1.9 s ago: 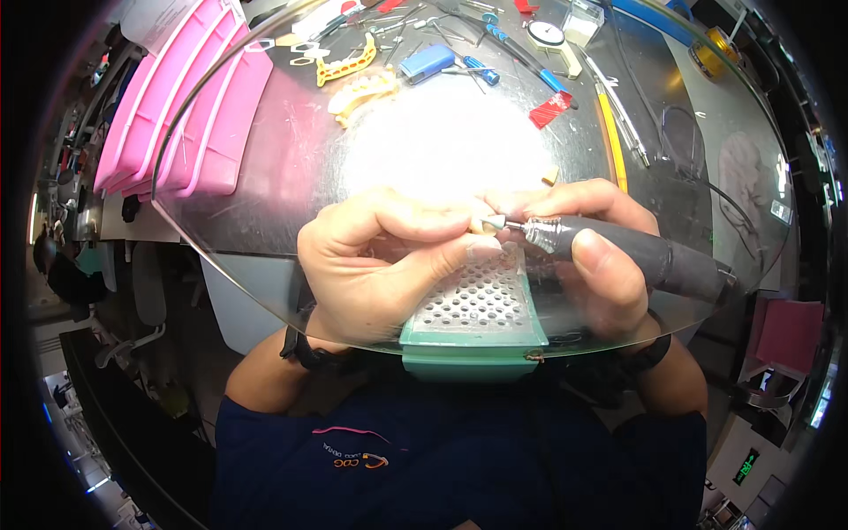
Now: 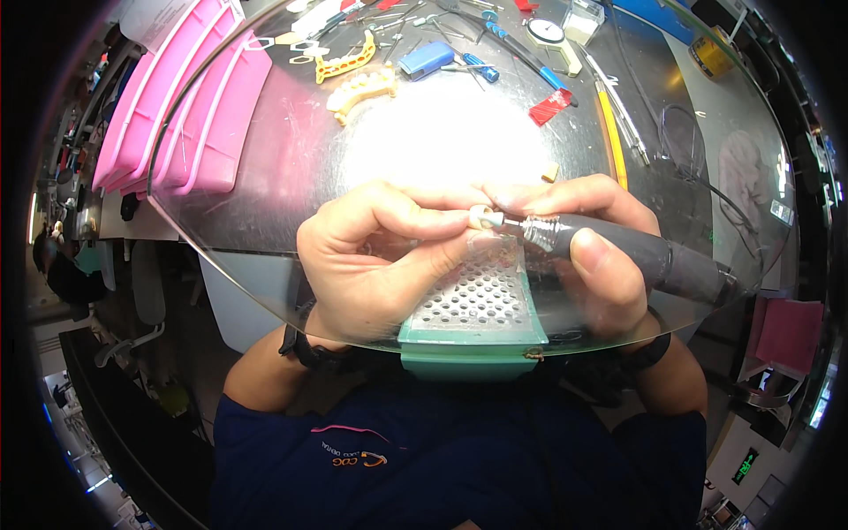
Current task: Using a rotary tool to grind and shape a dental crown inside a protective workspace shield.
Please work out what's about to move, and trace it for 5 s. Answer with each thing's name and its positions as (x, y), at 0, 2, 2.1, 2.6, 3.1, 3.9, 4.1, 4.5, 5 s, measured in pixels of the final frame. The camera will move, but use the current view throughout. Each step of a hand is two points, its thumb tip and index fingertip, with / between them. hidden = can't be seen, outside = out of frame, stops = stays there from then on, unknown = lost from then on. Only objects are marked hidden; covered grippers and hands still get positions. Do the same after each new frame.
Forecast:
left hand: (474, 242)/(448, 236) (478, 241)/(475, 196) (479, 243)/(473, 197) (477, 247)/(475, 204) (467, 244)/(467, 209) (471, 244)/(468, 208) unknown
right hand: (578, 239)/(530, 201) (595, 226)/(545, 187) (592, 226)/(544, 189) (585, 233)/(539, 201) stops

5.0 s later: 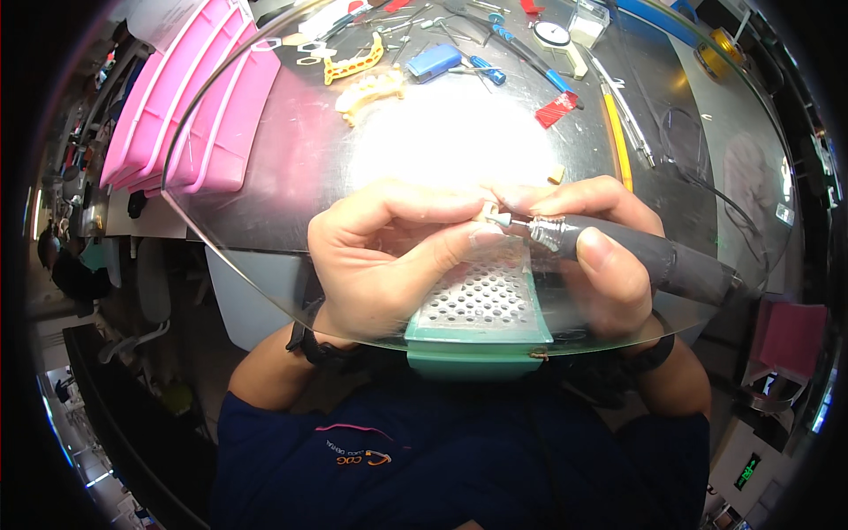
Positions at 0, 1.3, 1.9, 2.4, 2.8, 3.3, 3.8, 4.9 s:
left hand: (479, 237)/(473, 205) (467, 242)/(458, 219) (468, 239)/(449, 223) (469, 240)/(451, 221) (470, 243)/(455, 220) (480, 239)/(470, 206) (476, 244)/(471, 198) (480, 246)/(472, 195)

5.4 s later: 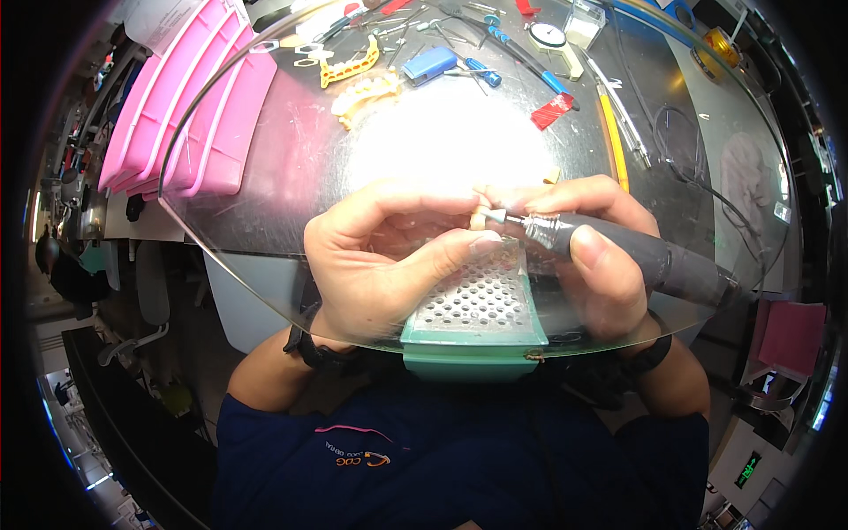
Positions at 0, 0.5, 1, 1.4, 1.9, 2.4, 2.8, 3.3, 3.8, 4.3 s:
left hand: (477, 247)/(470, 195) (476, 254)/(465, 204) (477, 248)/(472, 200) (477, 249)/(471, 199) (470, 247)/(467, 207) (473, 247)/(458, 193) (471, 244)/(456, 188) (472, 249)/(453, 197) stops

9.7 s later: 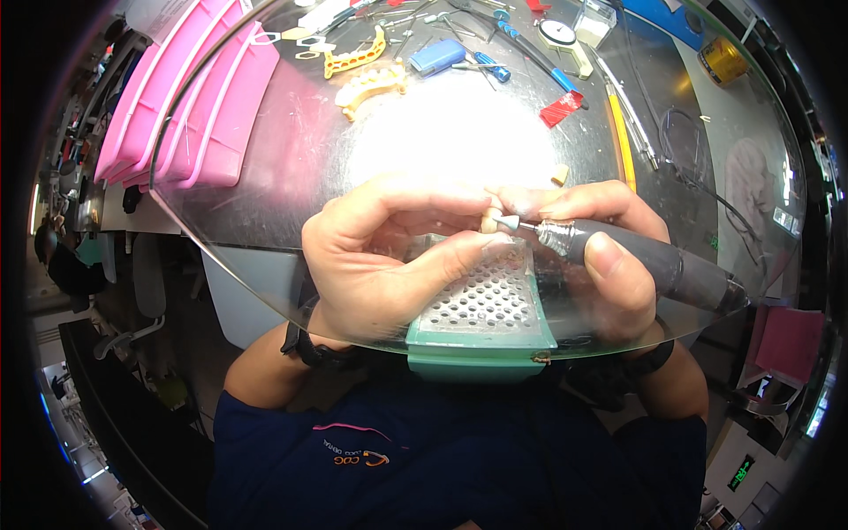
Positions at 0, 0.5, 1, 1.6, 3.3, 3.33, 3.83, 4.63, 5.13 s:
dark gray rotary handpiece: (631, 258) (634, 256) (628, 237) (616, 233) (629, 226) (630, 226) (631, 224) (633, 225) (614, 236)
left hand: (480, 251)/(470, 202) (483, 254)/(476, 201) (482, 238)/(477, 174) (479, 230)/(452, 139) (475, 230)/(476, 191) (475, 229)/(476, 191) (479, 232)/(478, 196) (487, 242)/(482, 202) (482, 244)/(466, 188)
right hand: (586, 242)/(545, 206) (590, 246)/(547, 213) (597, 223)/(547, 175) (580, 216)/(537, 185) (610, 211)/(544, 179) (610, 212)/(543, 183) (609, 210)/(543, 185) (611, 214)/(551, 177) (591, 235)/(540, 179)

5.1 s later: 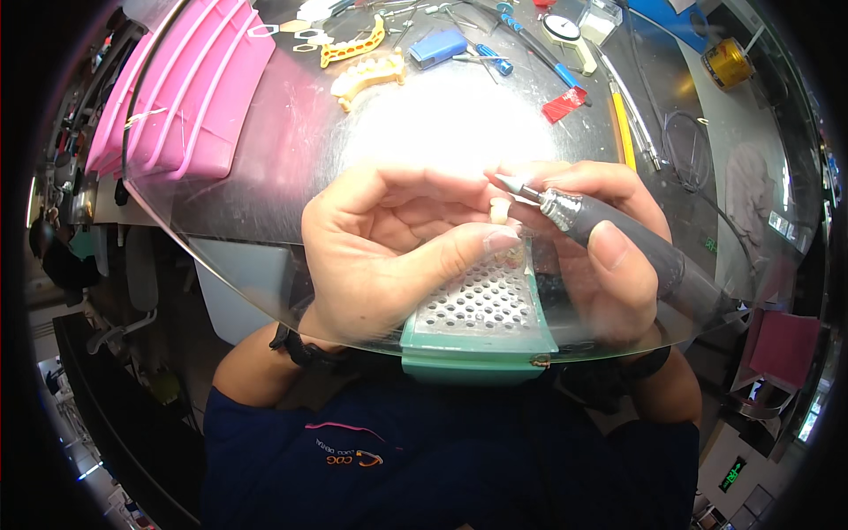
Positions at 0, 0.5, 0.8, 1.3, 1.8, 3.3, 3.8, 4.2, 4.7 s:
dark gray rotary handpiece: (623, 238) (620, 246) (618, 245) (617, 243) (686, 135) hidden hidden hidden hidden
small ivory dental crown: (500, 211) (500, 213) (498, 215) (498, 213) (466, 200) hidden hidden hidden hidden
left hand: (487, 242)/(471, 184) (492, 244)/(469, 179) (492, 242)/(469, 177) (489, 240)/(473, 170) (461, 218)/(459, 180) (502, 198)/(502, 160) (504, 226)/(507, 175) (501, 222)/(506, 174) (510, 203)/(516, 164)
right hand: (601, 237)/(548, 177) (585, 241)/(535, 195) (582, 239)/(533, 194) (584, 238)/(535, 193) (661, 121)/(637, 156) (527, 469)/(524, 456) (557, 460)/(554, 447) (515, 445)/(512, 430) (539, 474)/(537, 457)

